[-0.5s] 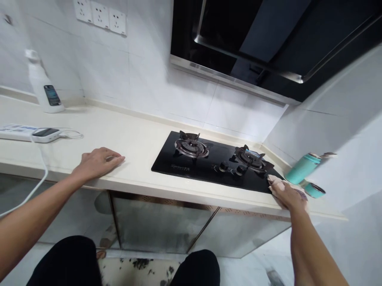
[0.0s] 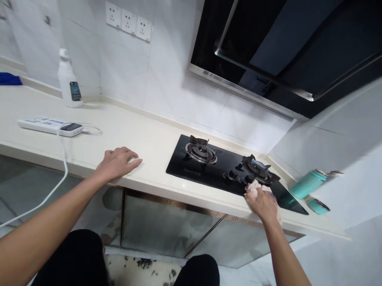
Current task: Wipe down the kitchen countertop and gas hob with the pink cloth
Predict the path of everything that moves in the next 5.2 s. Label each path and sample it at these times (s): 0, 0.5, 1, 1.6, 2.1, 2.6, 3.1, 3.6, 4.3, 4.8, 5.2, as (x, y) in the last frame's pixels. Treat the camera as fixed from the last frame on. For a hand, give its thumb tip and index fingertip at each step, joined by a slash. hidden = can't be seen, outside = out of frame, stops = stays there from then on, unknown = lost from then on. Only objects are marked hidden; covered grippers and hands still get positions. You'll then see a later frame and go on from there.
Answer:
pink cloth: (257, 193) (213, 165) (230, 160) (214, 167) (186, 166) (162, 174) (246, 194) (232, 199) (206, 209) (154, 214) (228, 205)
right hand: (249, 192)/(254, 192) (215, 159)/(215, 161) (223, 161)/(225, 162) (212, 172)/(214, 172) (174, 172)/(177, 170) (165, 182)/(167, 176) (250, 199)/(256, 202) unknown

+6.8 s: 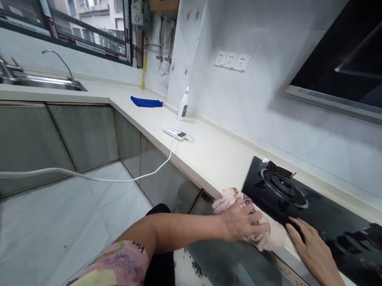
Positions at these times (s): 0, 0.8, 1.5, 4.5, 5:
pink cloth: (249, 218) (169, 152) (233, 203) (228, 183) (232, 156)
left hand: (258, 236)/(266, 226) (168, 163)/(176, 151) (247, 216)/(252, 202) (231, 186)/(235, 179) (244, 163)/(239, 153)

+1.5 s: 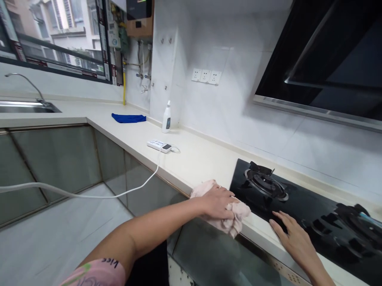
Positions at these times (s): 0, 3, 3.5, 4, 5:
pink cloth: (222, 208) (215, 188) (217, 162) (222, 166) (260, 203)
left hand: (235, 218)/(239, 203) (218, 192)/(222, 183) (229, 167)/(224, 158) (231, 169)/(230, 164) (282, 219)/(277, 204)

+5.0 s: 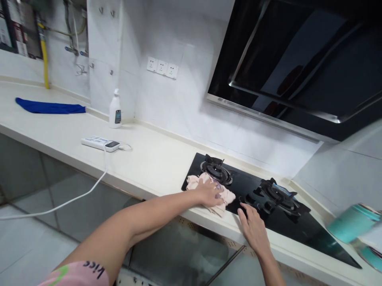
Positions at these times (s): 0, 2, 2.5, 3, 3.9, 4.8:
pink cloth: (211, 194) (165, 148) (181, 160) (168, 183) (142, 176) (214, 219)
left hand: (226, 204)/(224, 192) (178, 149)/(171, 144) (191, 164)/(187, 157) (181, 192)/(179, 180) (155, 182)/(153, 173) (201, 221)/(208, 212)

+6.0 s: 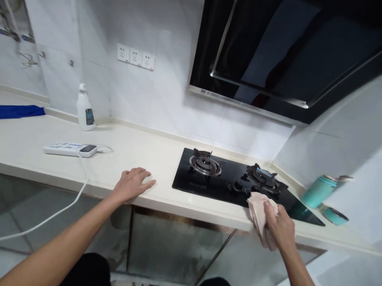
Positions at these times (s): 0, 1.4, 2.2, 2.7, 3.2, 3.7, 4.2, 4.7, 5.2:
pink cloth: (263, 217) hidden (262, 191) (265, 195) (260, 195) (254, 195) (249, 186) (249, 191) (246, 161)

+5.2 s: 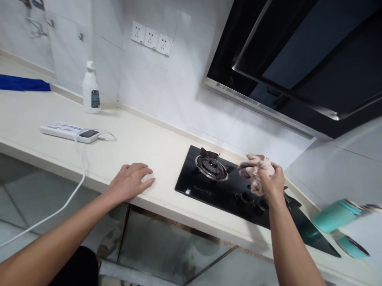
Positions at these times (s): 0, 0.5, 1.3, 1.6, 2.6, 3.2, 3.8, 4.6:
pink cloth: (257, 172) (236, 179) (222, 201) (219, 202) (205, 208) (305, 236) (278, 232) (238, 227)
left hand: (152, 178)/(152, 174) (152, 178)/(151, 174) (152, 178)/(151, 174) (151, 177)/(151, 173) (150, 172)/(148, 172) (148, 171)/(145, 169) (151, 173)/(147, 171) (151, 174)/(148, 171)
right hand: (259, 170)/(267, 163) (229, 172)/(231, 169) (224, 199)/(222, 194) unknown

